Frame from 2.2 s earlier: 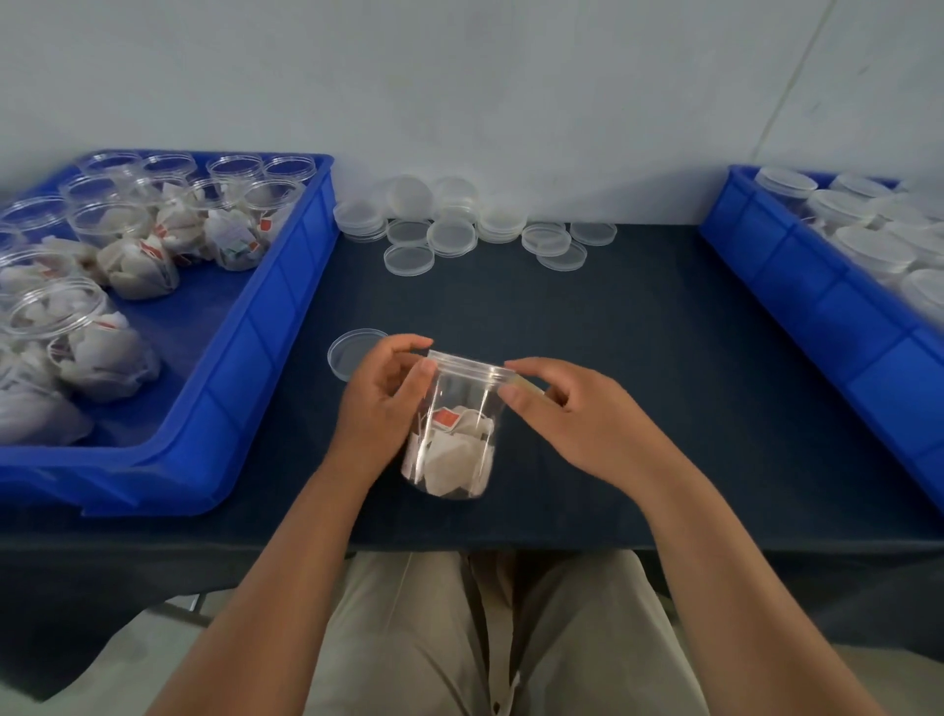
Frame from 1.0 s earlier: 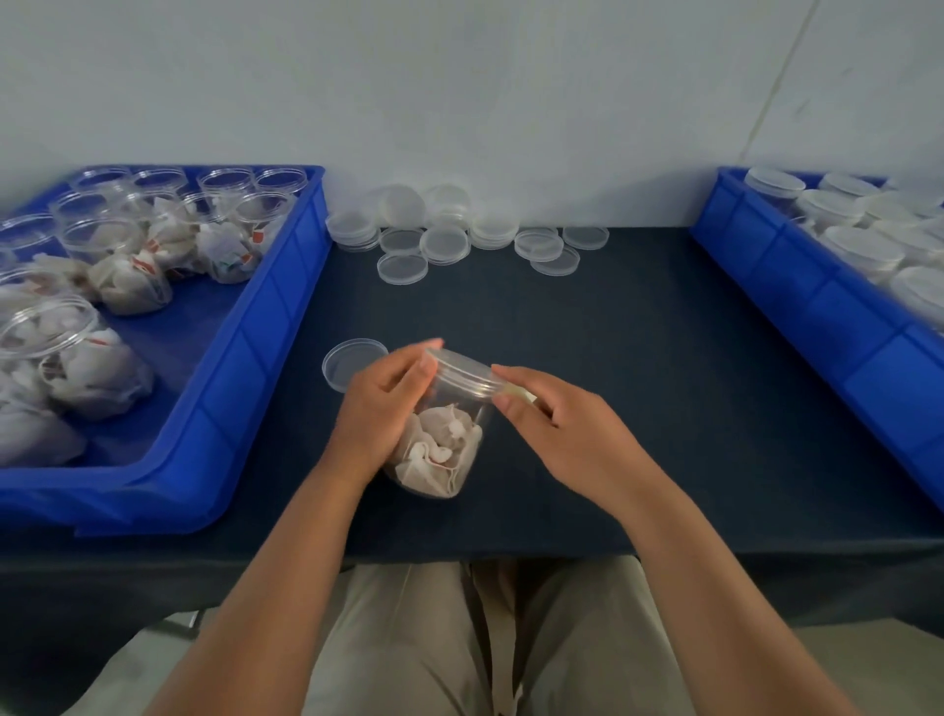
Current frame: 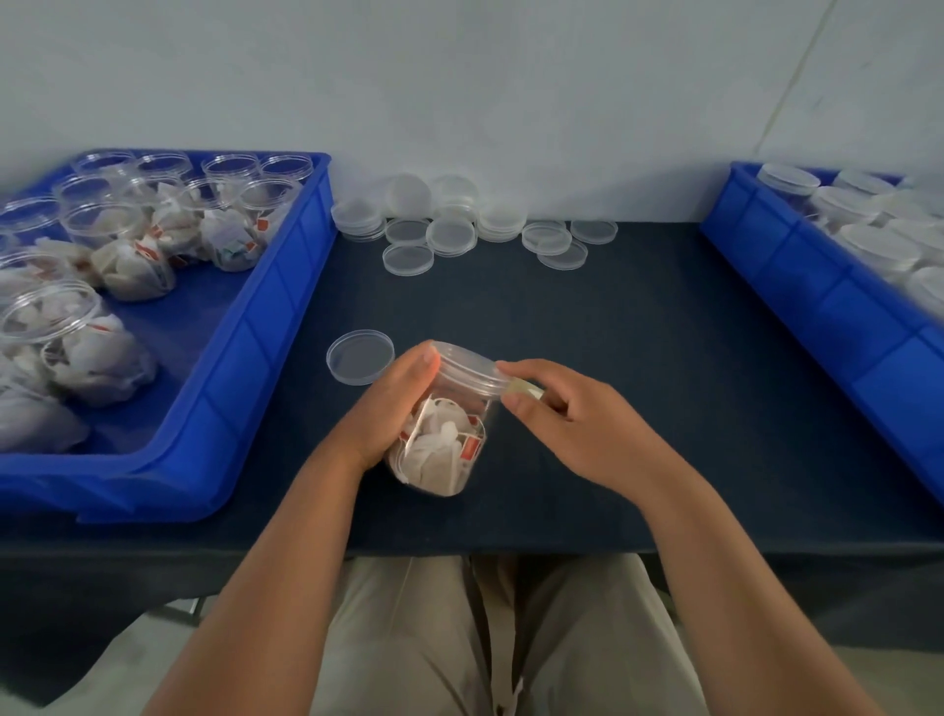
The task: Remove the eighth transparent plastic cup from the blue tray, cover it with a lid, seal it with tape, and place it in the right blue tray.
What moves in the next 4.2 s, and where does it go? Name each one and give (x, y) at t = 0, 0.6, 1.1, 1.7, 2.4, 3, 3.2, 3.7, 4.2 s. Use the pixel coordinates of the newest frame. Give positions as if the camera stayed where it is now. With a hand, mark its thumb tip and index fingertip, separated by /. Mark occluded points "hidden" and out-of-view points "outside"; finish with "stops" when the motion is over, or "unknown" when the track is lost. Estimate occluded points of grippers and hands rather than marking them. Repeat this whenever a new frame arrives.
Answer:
clear plastic cup of tea bags with lid: (447, 421) (437, 397) (444, 426) (451, 416) (458, 426) (442, 435) (451, 432) (453, 437) (534, 425)
roll of yellowish tape: (531, 393) (501, 407) (528, 388) (525, 401) (541, 402) (618, 395) (591, 400) (582, 402) (582, 402)
left hand: (441, 350)/(467, 368) (468, 347)/(438, 336) (438, 343)/(478, 376) (506, 384)/(453, 333) (495, 394)/(458, 352) (458, 383)/(443, 358) (464, 376)/(454, 358) (433, 360)/(471, 372) (481, 368)/(482, 313)
right hand: (509, 393)/(499, 362) (497, 411)/(502, 351) (517, 386)/(499, 351) (502, 397)/(499, 356) (517, 386)/(500, 398) (562, 390)/(559, 359) (536, 405)/(545, 359) (482, 378)/(473, 350) (512, 436)/(522, 334)

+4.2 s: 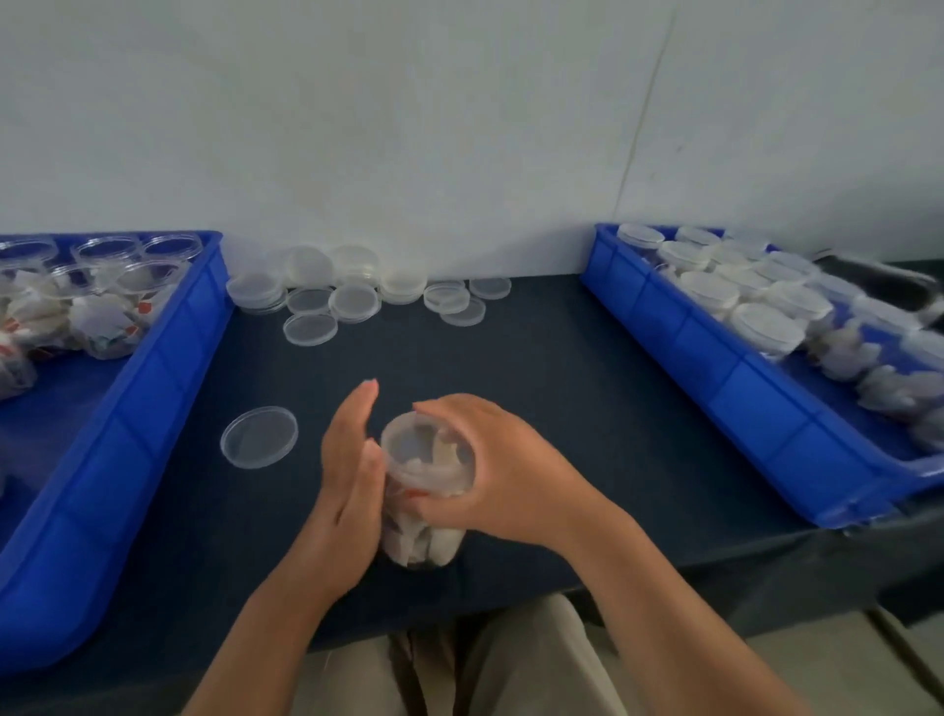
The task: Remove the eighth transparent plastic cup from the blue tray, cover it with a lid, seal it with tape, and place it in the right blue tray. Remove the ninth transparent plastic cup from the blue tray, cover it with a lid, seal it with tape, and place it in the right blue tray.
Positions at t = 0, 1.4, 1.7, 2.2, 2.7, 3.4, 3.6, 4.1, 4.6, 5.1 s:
clear plastic cup of tea bags: (150, 300) (150, 300) (150, 300) (150, 300) (124, 301) (384, 453) (381, 458) (365, 469) (373, 473) (380, 470)
round translucent plastic lid: (258, 437) (258, 437) (258, 437) (258, 437) (258, 437) (258, 437) (258, 437) (277, 421) (351, 430) (374, 436)
left hand: (367, 442)/(371, 385) (293, 447)/(234, 408) (264, 406)/(243, 388) (69, 345)/(69, 309) (127, 330)/(137, 332) (378, 485)/(356, 465) (318, 421)/(289, 379) (317, 440)/(241, 371) (389, 458)/(382, 387) (452, 486)/(409, 412)
right hand: (404, 505)/(409, 402) (640, 298)/(673, 287) (402, 480)/(403, 470) (366, 491)/(388, 507) (388, 457)/(397, 476) (348, 526)/(396, 424) (343, 525)/(390, 433) (332, 544)/(379, 424) (332, 523)/(369, 429) (353, 505)/(366, 448)

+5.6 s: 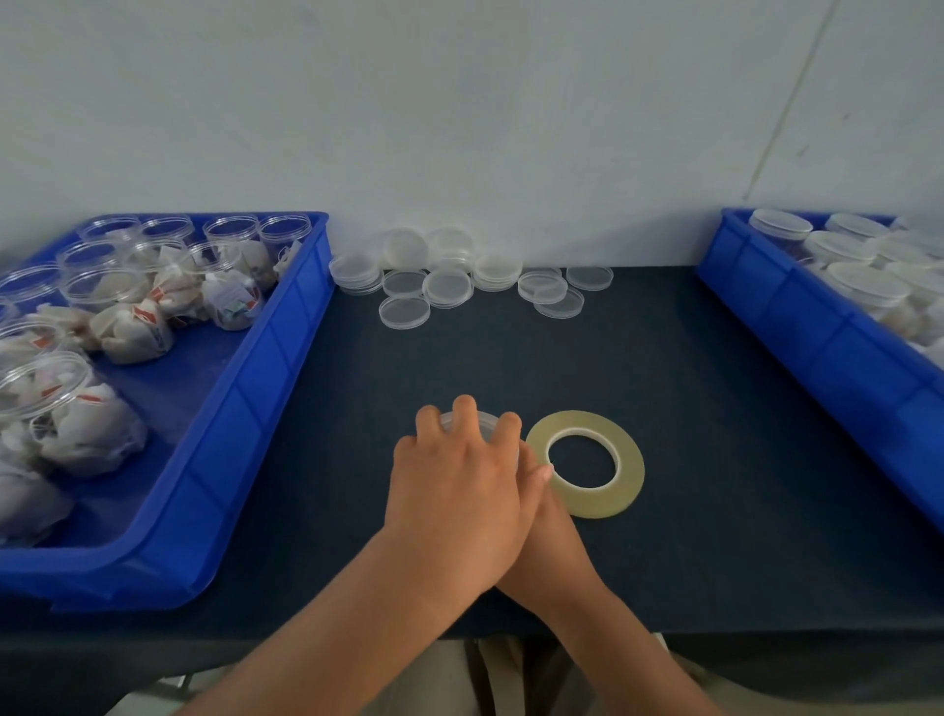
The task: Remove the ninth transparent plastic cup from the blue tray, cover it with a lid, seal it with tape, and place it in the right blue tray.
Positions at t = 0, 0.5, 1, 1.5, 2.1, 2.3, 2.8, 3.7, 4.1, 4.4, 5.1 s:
round translucent plastic lid: (472, 437) (480, 453) (476, 450) (460, 453) (482, 459) (483, 462) (481, 456) (466, 440) (466, 440) (466, 440) (487, 427)
roll of yellowish tape: (584, 464) (584, 464) (584, 464) (584, 464) (584, 464) (584, 464) (584, 464) (603, 483) (577, 509) (597, 483) (542, 452)
left hand: (542, 458)/(505, 414) (515, 497)/(530, 463) (514, 486)/(512, 403) (502, 500)/(494, 395) (531, 469)/(512, 440) (534, 471)/(519, 434) (535, 486)/(495, 412) (569, 487)/(560, 436) (539, 477)/(536, 468) (516, 493)/(514, 487) (486, 445)/(448, 372)
right hand: (455, 505)/(462, 456) (436, 523)/(467, 449) (436, 519)/(473, 431) (426, 542)/(463, 449) (439, 530)/(477, 454) (435, 526)/(474, 442) (431, 527)/(470, 436) (572, 525)/(609, 534) (549, 537)/(577, 473) (566, 509)/(545, 501) (529, 461)/(530, 503)

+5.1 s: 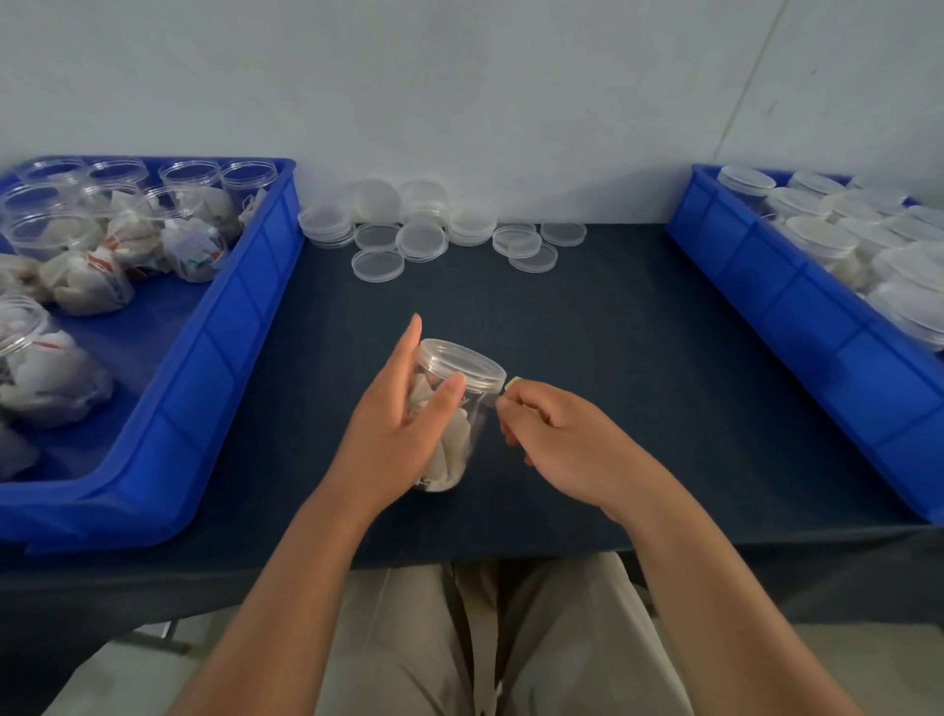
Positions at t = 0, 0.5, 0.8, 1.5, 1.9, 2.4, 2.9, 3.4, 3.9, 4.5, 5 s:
clear plastic cup of tea bags: (450, 415) (448, 413) (453, 413) (431, 411) (420, 427) (435, 410) (423, 413) (399, 418) (389, 406) (383, 430) (417, 439)
round translucent plastic lid: (462, 363) (459, 363) (468, 365) (448, 359) (437, 374) (446, 374) (446, 368) (424, 365) (409, 359) (405, 375) (432, 382)
roll of yellowish tape: (515, 387) (521, 387) (520, 383) (509, 391) (502, 396) (505, 408) (514, 396) (477, 393) (470, 398) (468, 401) (499, 391)
left hand: (461, 379)/(423, 313) (507, 403)/(449, 327) (503, 394)/(454, 333) (434, 359)/(446, 338) (394, 344)/(442, 348) (478, 394)/(408, 330) (432, 347)/(427, 318) (383, 340)/(401, 362) (396, 330)/(414, 344) (369, 332)/(381, 348) (437, 385)/(420, 364)
right hand: (502, 395)/(503, 434) (509, 396)/(504, 428) (505, 391)/(502, 424) (516, 382)/(499, 376) (477, 392)/(469, 354) (480, 397)/(479, 369) (505, 399)/(496, 363) (452, 382)/(446, 358) (459, 408)/(458, 359) (442, 391)/(431, 376) (481, 386)/(473, 351)

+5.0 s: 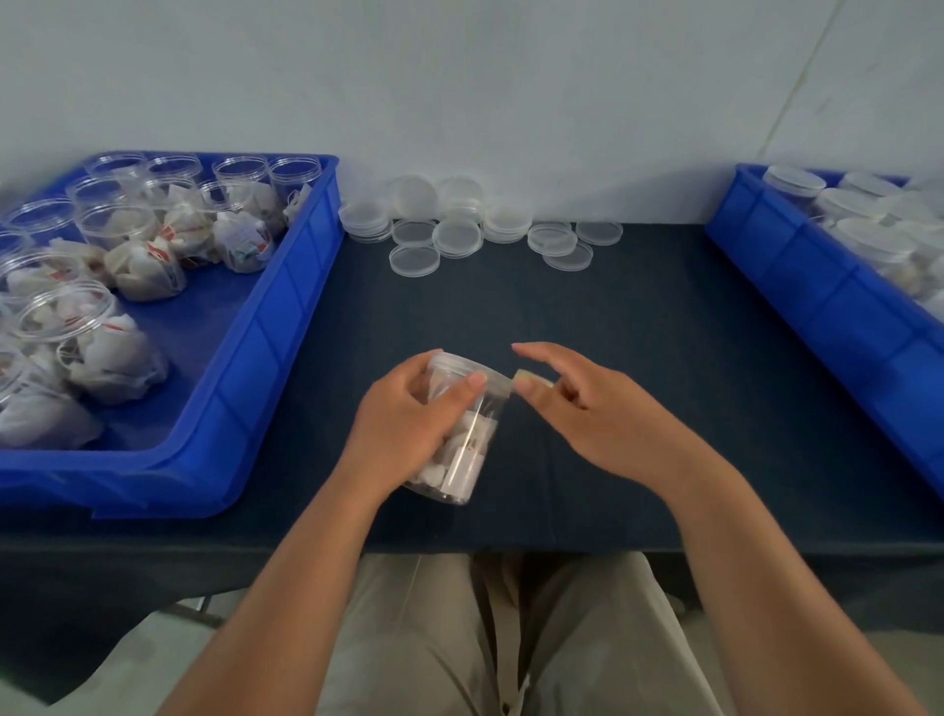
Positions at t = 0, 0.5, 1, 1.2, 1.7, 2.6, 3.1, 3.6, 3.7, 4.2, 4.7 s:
clear plastic cup of tea bags: (457, 428) (451, 428) (459, 419) (461, 415) (421, 415) (442, 413) (442, 414) (462, 436) (456, 423) stops
round translucent plastic lid: (472, 373) (465, 373) (473, 370) (479, 368) (444, 363) (459, 364) (459, 365) (465, 379) (458, 364) (454, 361) (467, 364)
roll of yellowish tape: (537, 385) (529, 394) (517, 396) (530, 403) (533, 396) (527, 399) (529, 402) (610, 392) (601, 392) (595, 402) (595, 402)
left hand: (479, 377)/(459, 356) (452, 375)/(441, 357) (487, 373)/(454, 324) (505, 380)/(457, 325) (413, 329)/(445, 339) (482, 364)/(446, 321) (489, 401)/(450, 344) (493, 411)/(460, 365) (476, 379)/(449, 344) (465, 373)/(447, 346) (422, 351)/(450, 327)
right hand: (521, 379)/(512, 345) (503, 392)/(493, 355) (502, 390)/(501, 373) (501, 393)/(517, 357) (514, 399)/(510, 358) (511, 405)/(504, 380) (512, 388)/(501, 406) (555, 391)/(546, 361) (545, 395)/(541, 353) (481, 356)/(476, 335) (512, 343)/(493, 326)

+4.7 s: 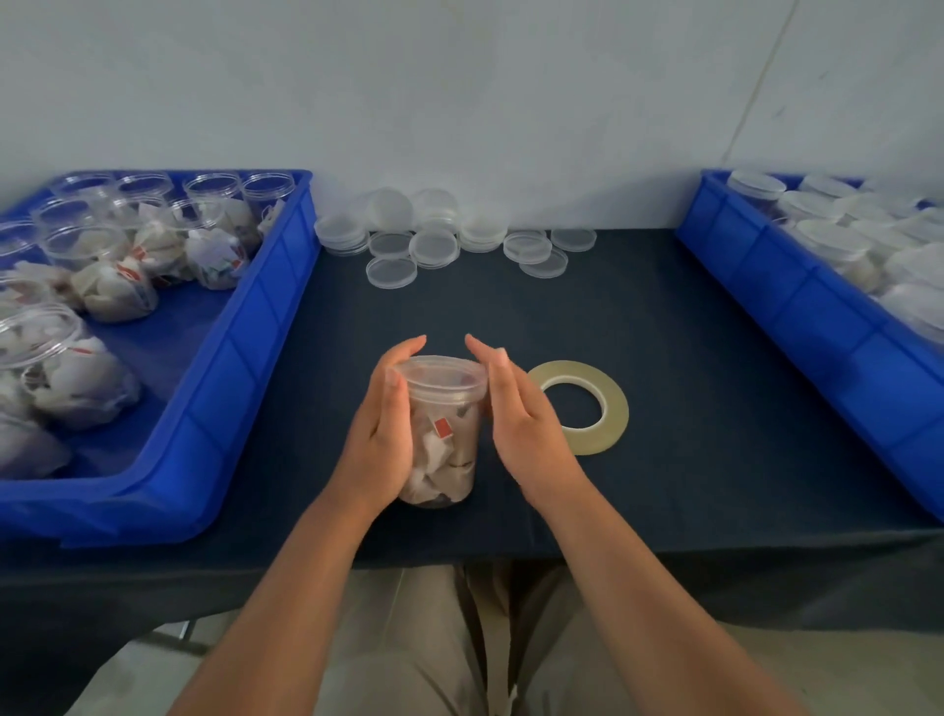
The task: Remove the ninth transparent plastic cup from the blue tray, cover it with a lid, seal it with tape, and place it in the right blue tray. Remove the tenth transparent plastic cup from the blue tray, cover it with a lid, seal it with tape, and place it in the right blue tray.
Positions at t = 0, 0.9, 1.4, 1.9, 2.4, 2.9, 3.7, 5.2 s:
clear plastic cup of tea bags: (438, 431) outside outside hidden hidden hidden hidden hidden
clear plastic cup of tea bags: (209, 245) (209, 245) (209, 245) (209, 245) (209, 245) (209, 245) (207, 245) (456, 381)
round translucent plastic lid: (441, 375) outside hidden hidden hidden hidden hidden hidden
left hand: (395, 364)/(423, 339) (406, 395)/(426, 389) (413, 400)/(429, 394) (426, 403)/(448, 402) (394, 384)/(425, 406) (178, 270)/(181, 289) (213, 261)/(211, 268) (418, 283)/(398, 263)
right hand: (484, 353)/(467, 336) outside (888, 295)/outside (825, 248)/(866, 234) (438, 423)/(458, 470) (409, 464)/(451, 497) (418, 447)/(461, 476) (434, 429)/(475, 362)

